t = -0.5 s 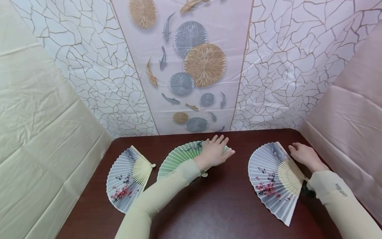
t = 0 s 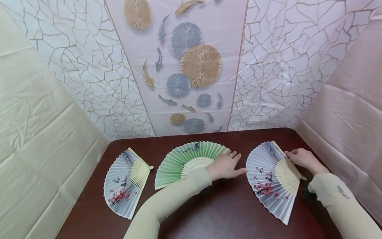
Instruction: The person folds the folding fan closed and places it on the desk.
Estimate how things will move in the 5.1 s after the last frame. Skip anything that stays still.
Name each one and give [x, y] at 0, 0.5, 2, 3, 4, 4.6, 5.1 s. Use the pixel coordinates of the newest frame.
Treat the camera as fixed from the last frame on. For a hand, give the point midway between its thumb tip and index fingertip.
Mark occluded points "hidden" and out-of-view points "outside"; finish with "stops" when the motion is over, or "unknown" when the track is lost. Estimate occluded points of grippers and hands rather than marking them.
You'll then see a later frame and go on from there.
white folding fan with red blossoms: [274, 179] [274, 179] [273, 176] [273, 149] [274, 116] [268, 105] [257, 100]
left hand: [246, 161] [252, 172] [253, 176] [249, 154] [230, 130] [219, 119] [207, 116]
right hand: [291, 153] [291, 160] [294, 159] [301, 139] [302, 121] [294, 116] [280, 111]

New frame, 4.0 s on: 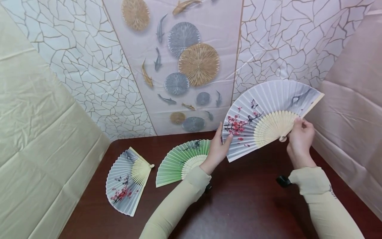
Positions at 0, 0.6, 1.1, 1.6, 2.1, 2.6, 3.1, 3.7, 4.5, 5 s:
white folding fan with red blossoms: [269, 112] [261, 102] [250, 97] [245, 98] [241, 99] [235, 98] [228, 99] [222, 102] [218, 106] [219, 111]
left hand: [229, 128] [218, 117] [205, 114] [200, 116] [196, 117] [210, 122] [210, 123] [203, 123] [203, 125] [206, 126]
right hand: [300, 118] [291, 113] [277, 107] [273, 109] [269, 111] [263, 110] [256, 112] [248, 115] [242, 119] [241, 121]

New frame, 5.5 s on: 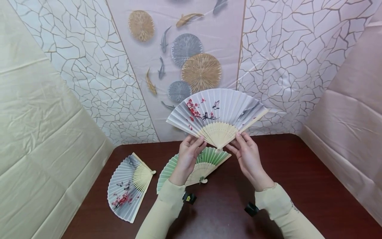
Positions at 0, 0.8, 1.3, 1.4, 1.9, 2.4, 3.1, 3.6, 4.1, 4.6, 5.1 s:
white folding fan with red blossoms: [218, 119] [217, 124] [217, 126] [217, 127] [216, 129] [215, 130] [215, 133] [215, 136] [214, 137] stops
left hand: [206, 134] [208, 136] [209, 137] [209, 138] [210, 140] [210, 141] [211, 144] stops
right hand: [237, 130] [234, 134] [233, 136] [233, 137] [230, 139] [228, 140] [227, 141] [226, 142] [224, 143] [222, 144] [220, 145]

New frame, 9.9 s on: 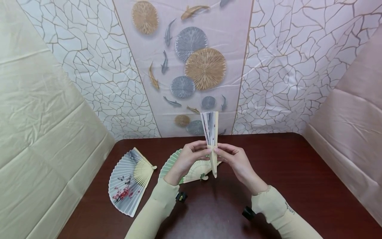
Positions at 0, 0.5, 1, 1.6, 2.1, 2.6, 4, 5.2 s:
white folding fan with red blossoms: [212, 142] [212, 142] [212, 143] [211, 144] [215, 149] [220, 150] [249, 142] [255, 151]
left hand: [215, 146] [215, 147] [215, 148] [215, 148] [220, 154] [223, 156] [238, 170] [243, 175]
right hand: [218, 147] [217, 146] [218, 146] [218, 147] [220, 144] [227, 139] [259, 132] [264, 140]

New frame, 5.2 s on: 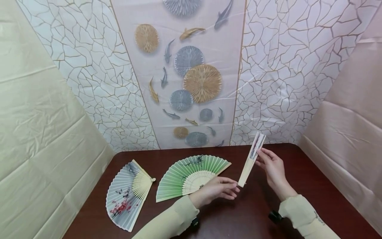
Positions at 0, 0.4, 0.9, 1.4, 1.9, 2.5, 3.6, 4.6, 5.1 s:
white folding fan with red blossoms: [252, 159] [252, 161] [254, 165] [254, 166] [257, 168] [258, 171] [259, 177] stops
left hand: [241, 184] [241, 185] [243, 185] [243, 187] [245, 190] [247, 191] [248, 192] stops
right hand: [260, 149] [260, 150] [263, 154] [264, 155] [266, 159] [266, 163] [267, 171] stops

